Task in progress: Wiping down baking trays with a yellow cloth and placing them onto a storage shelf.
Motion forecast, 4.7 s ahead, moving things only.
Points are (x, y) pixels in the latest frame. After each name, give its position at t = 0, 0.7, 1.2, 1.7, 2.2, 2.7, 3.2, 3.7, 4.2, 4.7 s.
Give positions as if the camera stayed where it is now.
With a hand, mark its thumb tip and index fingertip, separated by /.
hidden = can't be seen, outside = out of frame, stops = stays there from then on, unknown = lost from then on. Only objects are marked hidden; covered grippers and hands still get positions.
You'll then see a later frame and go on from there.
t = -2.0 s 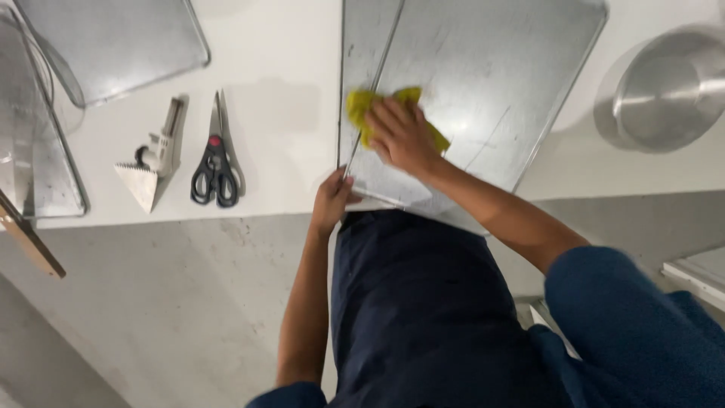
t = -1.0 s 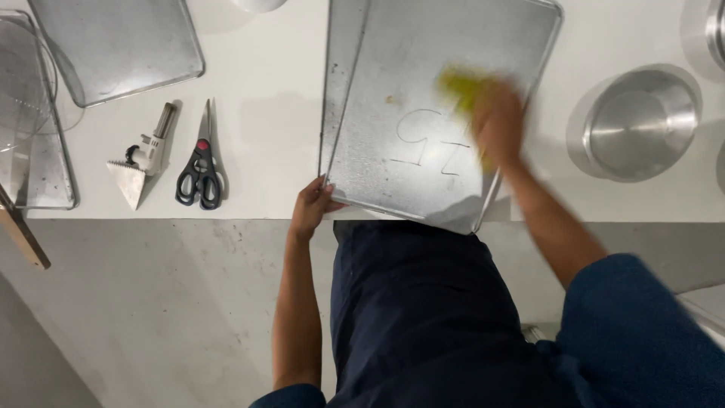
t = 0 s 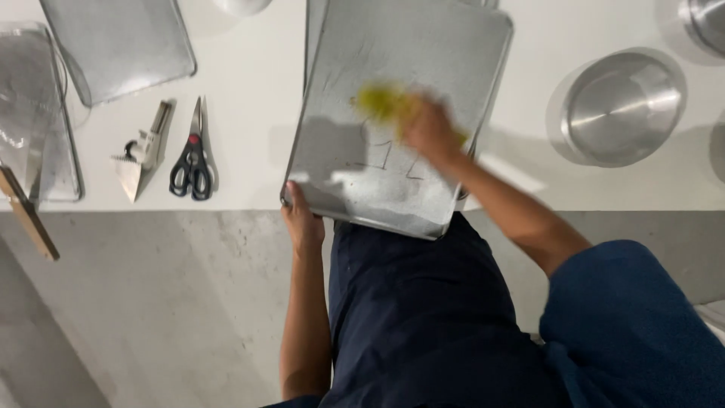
metal baking tray marked 75: (400, 111) (412, 113) (407, 115) (417, 136) (381, 176) (385, 141) (382, 121) (382, 123) (390, 108) (412, 124)
yellow cloth: (397, 110) (365, 119) (355, 192) (547, 114) (538, 182) (557, 153) (427, 153) (437, 152) (429, 132) (433, 106)
left hand: (289, 187)/(302, 182) (305, 193)/(320, 189) (303, 192)/(316, 185) (315, 236)/(309, 219) (342, 299)/(264, 235) (304, 221)/(293, 180) (302, 177)/(318, 150) (295, 173)/(331, 146) (309, 164)/(319, 141) (311, 183)/(336, 153)
right hand: (400, 120)/(395, 110) (368, 129)/(368, 116) (358, 215)/(347, 193) (571, 93)/(560, 89) (558, 165)/(540, 155) (571, 158)/(565, 156) (432, 173)/(435, 156) (430, 167)/(447, 143) (437, 142)/(445, 122) (440, 125)/(437, 111)

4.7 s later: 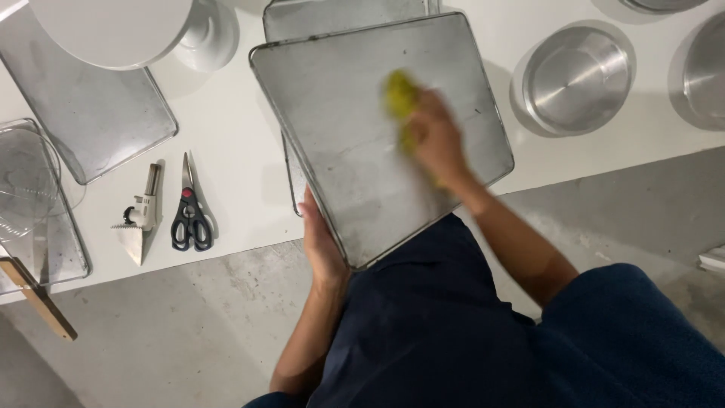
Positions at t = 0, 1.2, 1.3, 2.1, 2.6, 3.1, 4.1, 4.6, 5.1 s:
metal baking tray marked 75: (383, 127) (386, 131) (387, 129) (376, 122) (386, 127) (383, 128) (382, 137) (384, 145) (390, 128)
yellow cloth: (402, 108) (312, 113) (349, 70) (312, 57) (342, 46) (454, 26) (449, 59) (477, 93) (349, 176)
left hand: (300, 202)/(319, 170) (314, 177)/(293, 153) (321, 179)/(293, 155) (312, 166)/(287, 136) (316, 175)/(288, 147) (322, 164)/(297, 137) (318, 172)/(290, 142) (314, 174)/(290, 142) (309, 165)/(293, 138)
right hand: (413, 124)/(407, 111) (317, 131)/(321, 127) (354, 86)/(352, 78) (319, 80)/(313, 69) (345, 43)/(343, 42) (460, 14)/(464, 6) (460, 55)/(458, 42) (483, 86)/(486, 79) (357, 210)/(350, 171)

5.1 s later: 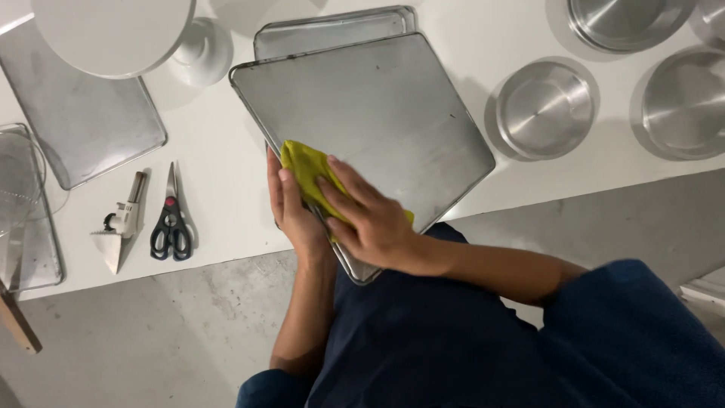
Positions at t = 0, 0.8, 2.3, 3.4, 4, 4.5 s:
metal baking tray marked 75: (365, 142) (361, 138) (398, 106) (346, 108) (330, 106) (312, 127)
yellow cloth: (323, 184) (435, 142) (511, 131) (361, 64) (224, 232) (339, 22)
left hand: (285, 173)/(273, 147) (291, 168)/(266, 140) (428, 195)/(432, 198) (282, 220)/(284, 207) (292, 242)/(283, 244) (247, 246)/(241, 230)
right hand: (330, 217)/(324, 178) (436, 162)/(446, 138) (524, 148)/(528, 130) (375, 51)/(377, 29) (227, 297)/(219, 246) (344, 8)/outside

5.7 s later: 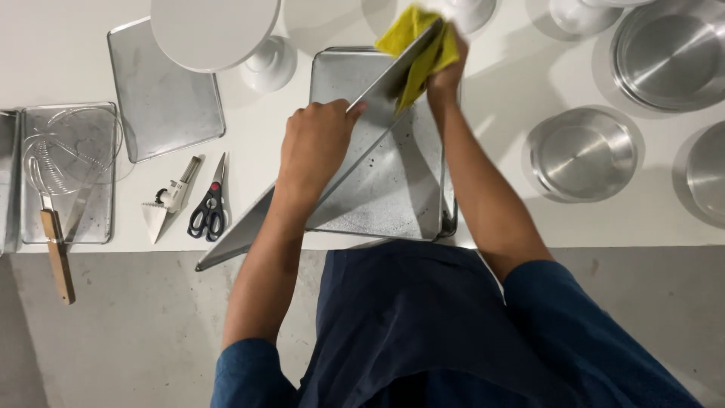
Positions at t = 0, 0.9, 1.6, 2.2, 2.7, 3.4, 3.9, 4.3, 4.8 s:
metal baking tray marked 75: (334, 153) (402, 89) (396, 94) (394, 89) (409, 63) (434, 104) (399, 133) (399, 129) (401, 127)
yellow cloth: (419, 51) (391, 16) (366, 51) (495, 34) outside (299, 167) (427, 87) (509, 15) (530, 18)
left hand: (366, 109)/(343, 132) (326, 144)/(326, 145) (283, 116)/(293, 108) (253, 122)/(268, 111) (279, 183)/(266, 172) (306, 184)/(311, 184) (259, 201)/(287, 195) (264, 193)/(290, 199) (247, 191)/(271, 205)
right hand: (447, 35)/(435, 44) outside (387, 24)/(400, 0) outside/(503, 2) outside (288, 169)/(310, 148) (449, 53)/(460, 59) outside/(550, 2) outside

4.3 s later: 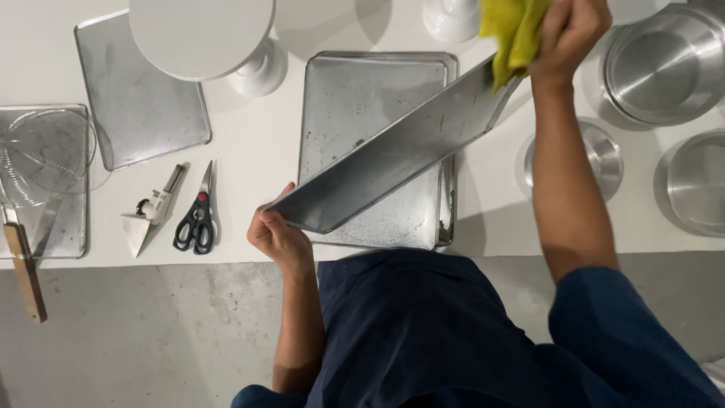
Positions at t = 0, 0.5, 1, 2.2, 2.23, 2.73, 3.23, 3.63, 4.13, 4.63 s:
metal baking tray marked 75: (402, 147) (400, 142) (491, 107) (484, 75) (486, 73) (480, 91) (409, 104) (364, 115) (347, 139) (365, 142)
yellow cloth: (512, 32) (527, 30) hidden outside outside (382, 115) (519, 1) (461, 46) (430, 91) (351, 89)
left hand: (262, 216)/(288, 218) (242, 212)/(267, 223) (360, 169)/(339, 129) (413, 144)/(402, 111) (411, 144)/(401, 112) (375, 139)/(373, 125) (306, 184)/(311, 150) (239, 173)/(254, 162) (239, 176)/(239, 137) (256, 182)/(248, 132)
right hand: outside/(552, 21) (576, 5)/outside unknown

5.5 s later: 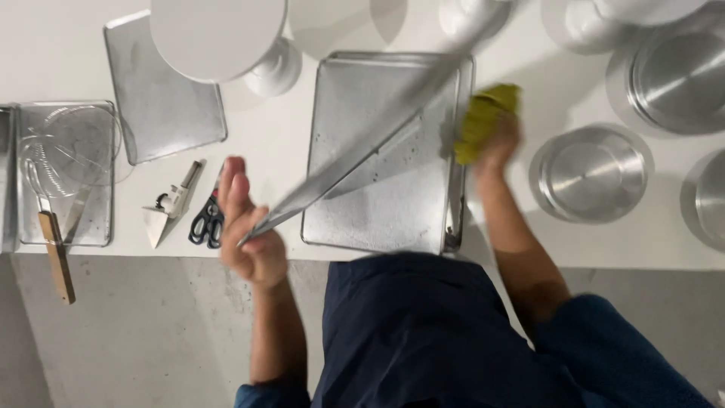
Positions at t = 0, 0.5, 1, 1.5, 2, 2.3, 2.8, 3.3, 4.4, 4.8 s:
metal baking tray marked 75: (379, 130) (320, 186) (312, 186) (301, 187) (312, 209) (308, 210) (310, 206) (307, 204) (314, 203) (320, 199)
yellow cloth: (484, 119) (470, 131) (372, 168) (288, 156) (383, 114) (324, 127) (268, 170) (339, 135) (343, 208) (355, 196)
left hand: (249, 239)/(264, 202) (172, 253)/(156, 216) (197, 229)/(162, 221) (200, 223)/(157, 210) (200, 228)/(173, 212) (197, 222)/(172, 203) (193, 221)/(175, 201) (194, 215)/(172, 198) (246, 246)/(271, 226) (238, 247)/(261, 221)
right hand: (504, 116)/(500, 107) (487, 111)/(485, 94) (371, 176)/(359, 154) (303, 160)/(270, 142) (379, 97)/(373, 92) (310, 129)/(303, 118) (282, 183)/(263, 170) (338, 132)/(336, 110) (361, 231)/(347, 208) (370, 222)/(358, 204)

